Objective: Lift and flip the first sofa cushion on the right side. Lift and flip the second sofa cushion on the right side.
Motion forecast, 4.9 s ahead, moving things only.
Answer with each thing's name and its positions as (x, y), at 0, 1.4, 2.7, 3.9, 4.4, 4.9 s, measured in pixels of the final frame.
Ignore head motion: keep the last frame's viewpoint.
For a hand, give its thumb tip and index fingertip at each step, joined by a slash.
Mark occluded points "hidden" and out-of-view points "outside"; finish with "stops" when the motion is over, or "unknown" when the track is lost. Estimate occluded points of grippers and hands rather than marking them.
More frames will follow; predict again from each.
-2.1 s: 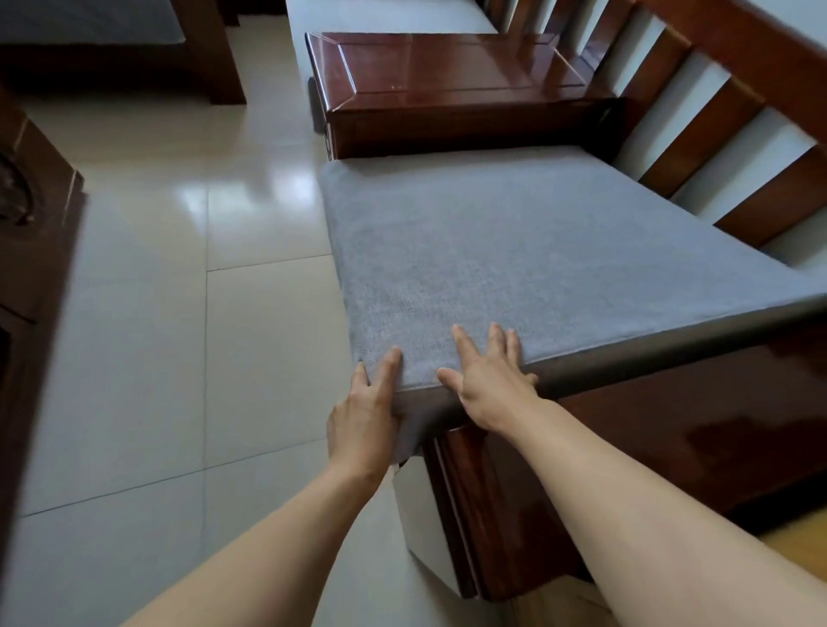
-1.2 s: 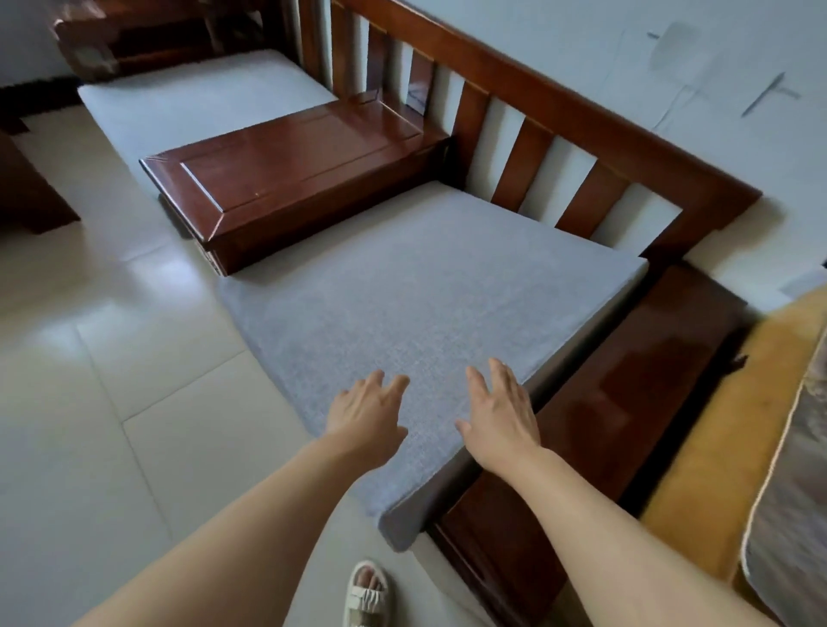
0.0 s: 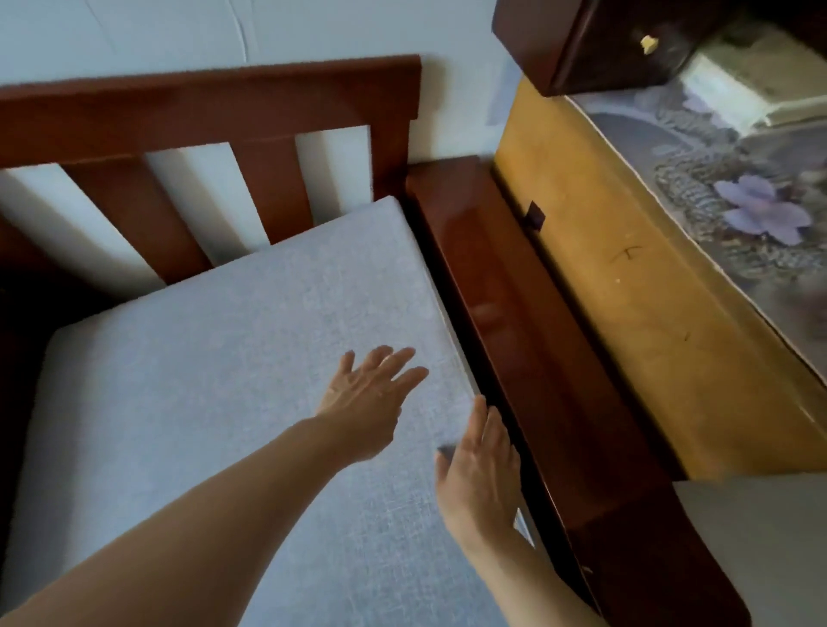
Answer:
grey fabric sofa cushion: (246, 414) (322, 385) (299, 400) (275, 482) (284, 499) (282, 490)
left hand: (399, 396)/(429, 352) (460, 339)/(441, 351) (426, 409)/(444, 380) outside outside outside
right hand: (433, 462)/(480, 408) (442, 399)/(472, 419) (400, 438)/(451, 412) outside outside outside

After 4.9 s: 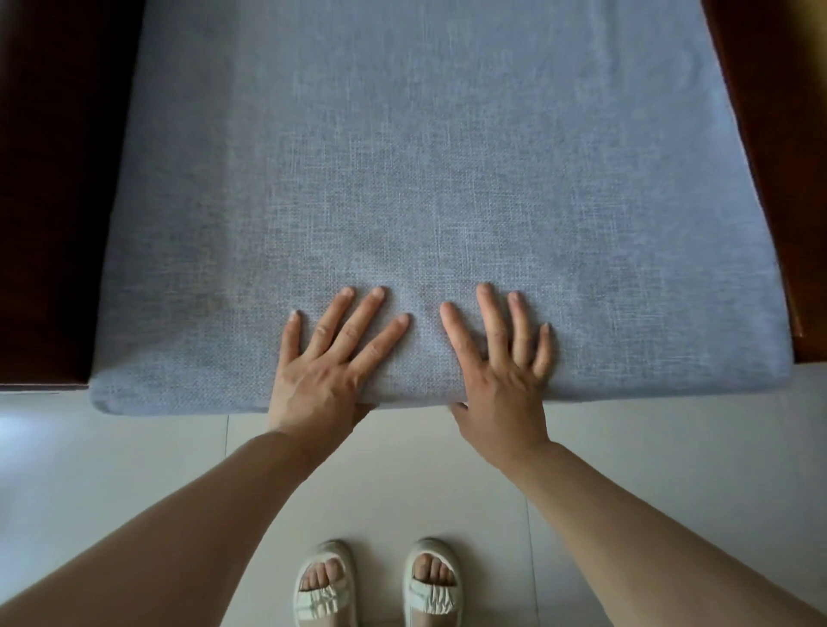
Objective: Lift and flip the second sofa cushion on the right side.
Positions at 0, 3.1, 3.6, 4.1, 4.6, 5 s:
grey fabric sofa cushion: (433, 142) (494, 111) stops

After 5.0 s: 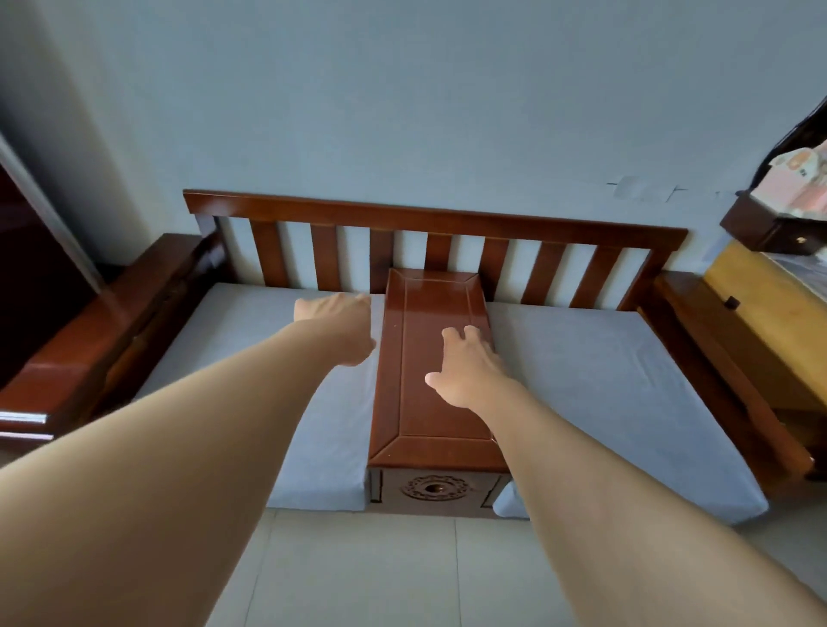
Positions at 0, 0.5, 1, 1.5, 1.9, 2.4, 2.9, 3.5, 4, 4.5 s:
grey fabric sofa cushion: (258, 356) (258, 356) (258, 356) (258, 356) (258, 356) (258, 356) (254, 390) (252, 400) (238, 434) (241, 445)
left hand: (374, 328)/(362, 300) (233, 344)/(218, 324) (135, 337)/(127, 317) (116, 381)/(119, 362) (160, 455)/(167, 428) (200, 492)/(209, 443) (191, 474)/(194, 475) (172, 498)/(181, 492) (135, 576)/(148, 561) (118, 616)/(131, 601)
right hand: (426, 370)/(445, 331) (310, 355)/(318, 327) (207, 355)/(226, 328) (199, 399)/(225, 366) (223, 464)/(241, 418) (233, 502)/(239, 446) (246, 473)/(239, 473) (247, 504)/(225, 494) (224, 579)/(203, 569) (212, 616)/(193, 602)

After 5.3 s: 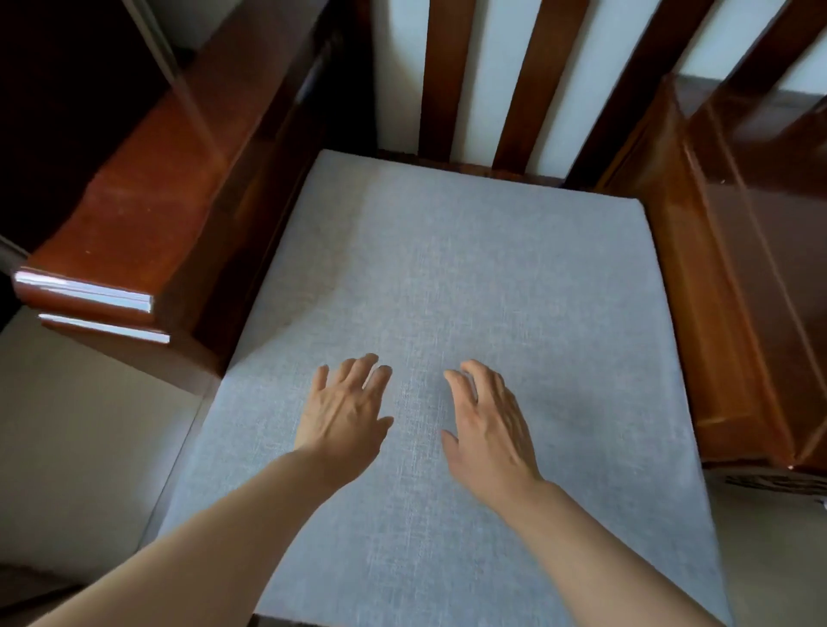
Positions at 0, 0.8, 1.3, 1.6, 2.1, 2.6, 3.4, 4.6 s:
left hand: (397, 404)/(392, 354) (358, 203)/(352, 179) (455, 180)/(442, 152) (540, 188)/(532, 157) (590, 253)/(587, 218) (427, 299)/(406, 273) (279, 416)/(252, 380) (627, 536)/(613, 473)
right hand: (442, 458)/(451, 388) (370, 206)/(383, 177) (515, 175)/(530, 155) (597, 188)/(612, 164) (633, 260)/(645, 234) (457, 302)/(474, 273) (307, 386)/(319, 339) (650, 557)/(649, 483)

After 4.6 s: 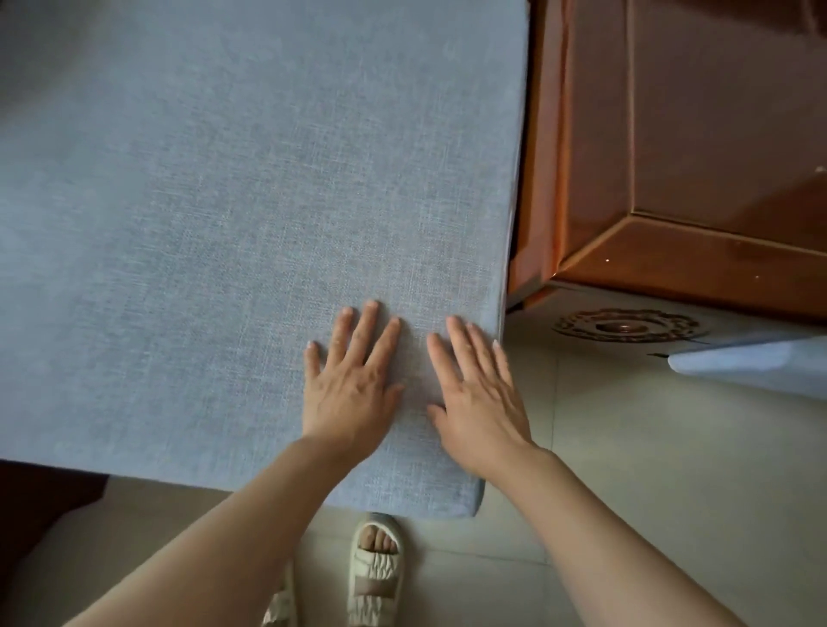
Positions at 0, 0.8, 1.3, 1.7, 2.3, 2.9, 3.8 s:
grey fabric sofa cushion: (233, 220) (233, 220) (233, 220) (233, 220) (233, 220) (257, 205) (225, 242)
left hand: (400, 376)/(395, 311) (342, 442)/(326, 367) (421, 423)/(373, 373) (462, 448)/(406, 399) (470, 425)/(414, 404) (475, 430)/(442, 432) (449, 423)/(474, 395)
right hand: (422, 396)/(433, 321) (382, 401)/(367, 332) (475, 402)/(398, 359) (494, 412)/(407, 379) (486, 409)/(425, 392) (477, 427)/(457, 402) (445, 353)/(471, 379)

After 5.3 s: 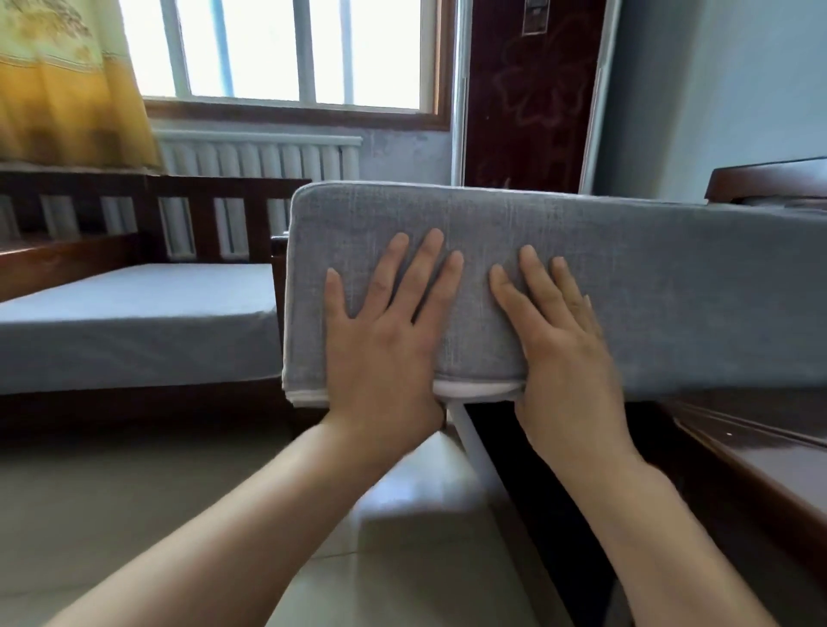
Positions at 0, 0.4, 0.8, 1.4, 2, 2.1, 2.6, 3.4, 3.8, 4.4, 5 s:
grey fabric sofa cushion: (569, 291) (550, 268) (560, 219) (560, 208) (544, 207) (544, 210) (536, 207) (513, 186) (512, 177) (500, 156) (551, 155)
left hand: (436, 388)/(443, 256) (414, 308)/(409, 162) (480, 198)/(480, 55) (464, 93)/(459, 20) (441, 88)/(432, 57) (441, 88)/(433, 61) (440, 84)/(434, 64) (399, 35)/(434, 68) (394, 52)/(425, 76) (398, 79)/(419, 78) (457, 58)/(474, 62)
right hand: (514, 351)/(499, 265) (466, 232)/(484, 197) (528, 103)/(535, 90) (474, 28)/(484, 41) (443, 41)/(452, 68) (443, 45)/(453, 71) (444, 59)/(455, 81) (448, 75)/(476, 73) (406, 73)/(436, 70) (336, 105)/(390, 70) (402, 92)/(458, 51)

